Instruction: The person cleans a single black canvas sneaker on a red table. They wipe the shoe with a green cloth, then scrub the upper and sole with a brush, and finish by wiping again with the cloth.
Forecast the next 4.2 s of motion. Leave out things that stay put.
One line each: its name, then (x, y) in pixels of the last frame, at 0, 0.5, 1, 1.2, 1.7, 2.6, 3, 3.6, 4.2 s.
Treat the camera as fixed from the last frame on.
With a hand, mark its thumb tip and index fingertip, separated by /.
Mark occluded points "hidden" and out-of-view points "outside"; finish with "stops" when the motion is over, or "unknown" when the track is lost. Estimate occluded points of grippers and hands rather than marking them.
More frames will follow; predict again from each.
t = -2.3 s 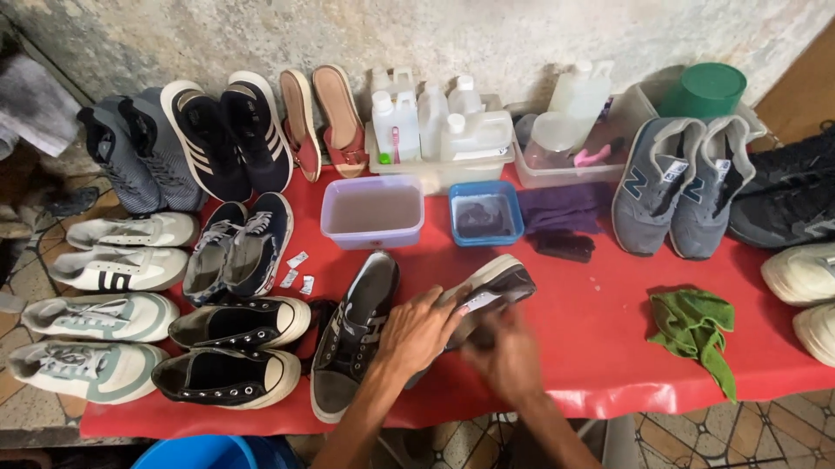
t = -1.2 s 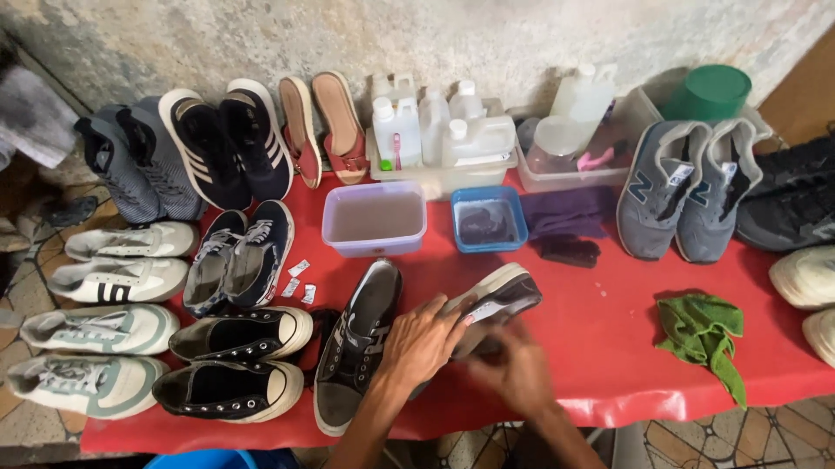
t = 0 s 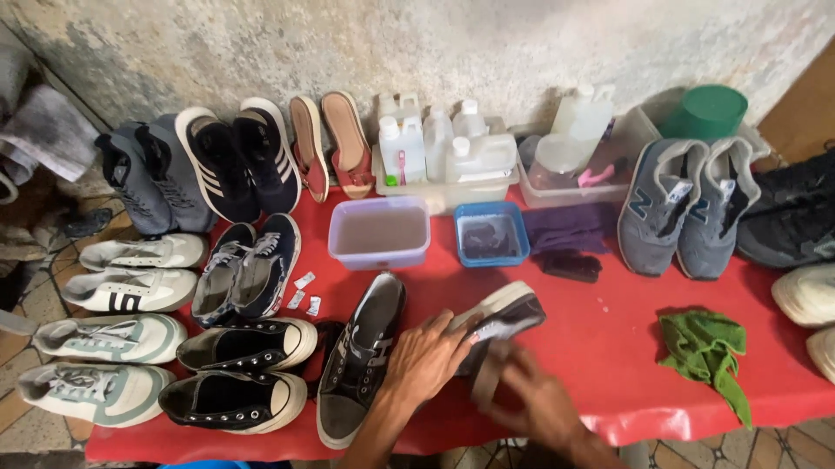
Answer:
wooden shoe brush: (489, 373) (490, 370) (493, 351) (502, 339) (500, 340) (479, 348) (501, 333) (496, 352) (480, 348)
left hand: (476, 340)/(482, 311) (475, 339)/(483, 309) (475, 336)/(480, 308) (470, 334)/(478, 309) (469, 332)/(477, 308) (467, 323)/(457, 323) (469, 325)/(453, 330) (468, 327)/(473, 306) (471, 327)/(472, 314)
right hand: (486, 408)/(488, 361) (480, 403)/(488, 360) (484, 377)/(500, 329) (484, 356)/(510, 320) (480, 349)/(499, 328) (468, 373)/(471, 335) (484, 341)/(499, 325) (479, 365)/(496, 345) (460, 375)/(470, 336)

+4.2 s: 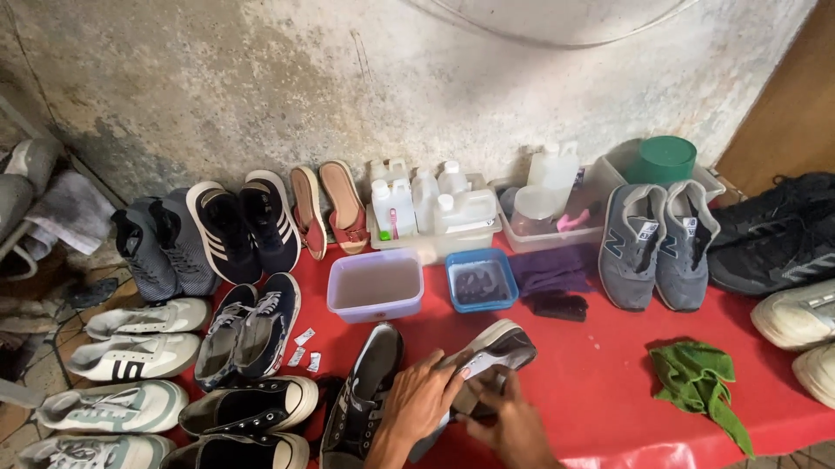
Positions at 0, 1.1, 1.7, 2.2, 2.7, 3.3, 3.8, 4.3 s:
wooden shoe brush: (478, 393) (503, 400) (509, 384) (493, 391) (477, 401) (487, 383) (485, 388) (476, 395)
right hand: (460, 422)/(467, 381) (505, 429)/(494, 382) (498, 414)/(505, 366) (487, 421)/(490, 373) (470, 420)/(459, 390) (477, 407)/(478, 372) (484, 397)/(488, 365) (473, 417)/(474, 375)

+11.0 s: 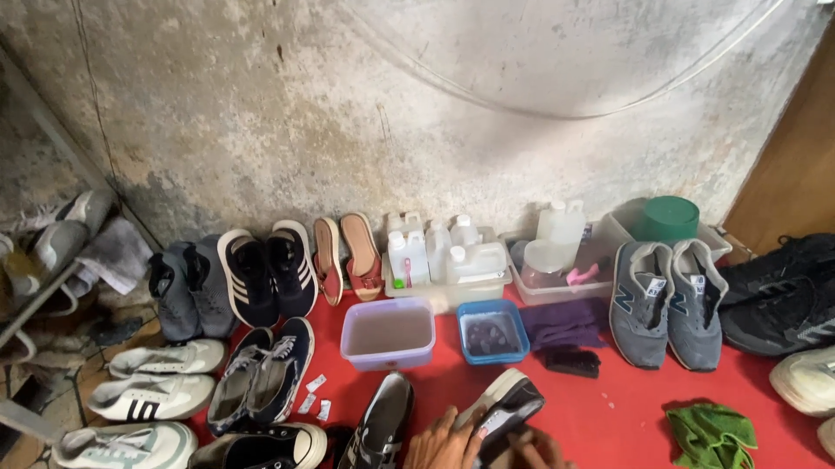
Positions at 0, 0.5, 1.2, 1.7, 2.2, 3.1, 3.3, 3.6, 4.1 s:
wooden shoe brush: hidden (509, 449) (506, 458) (514, 466) (525, 458) (497, 460) (500, 459) (503, 451) (506, 450)

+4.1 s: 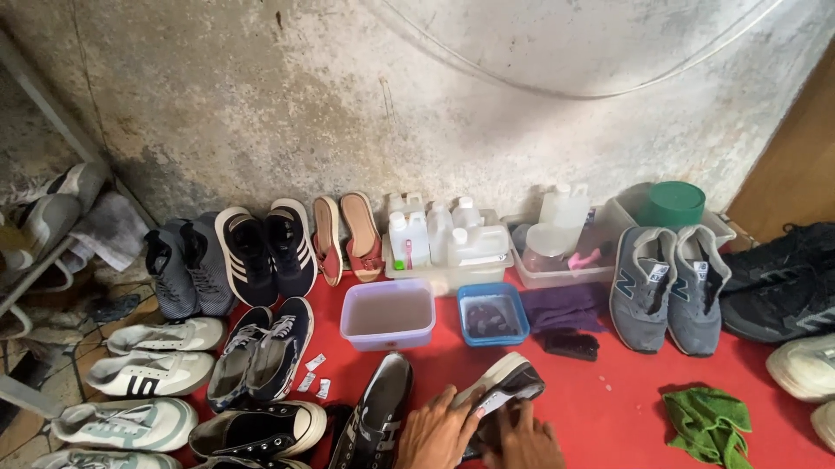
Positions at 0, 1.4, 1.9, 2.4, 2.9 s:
wooden shoe brush: (500, 427) (510, 422) (507, 435) (493, 448) (557, 416)
right hand: (492, 447)/(505, 400) (491, 444)/(503, 420) (507, 436)/(509, 414) (494, 450)/(489, 424) (549, 444)/(573, 408)

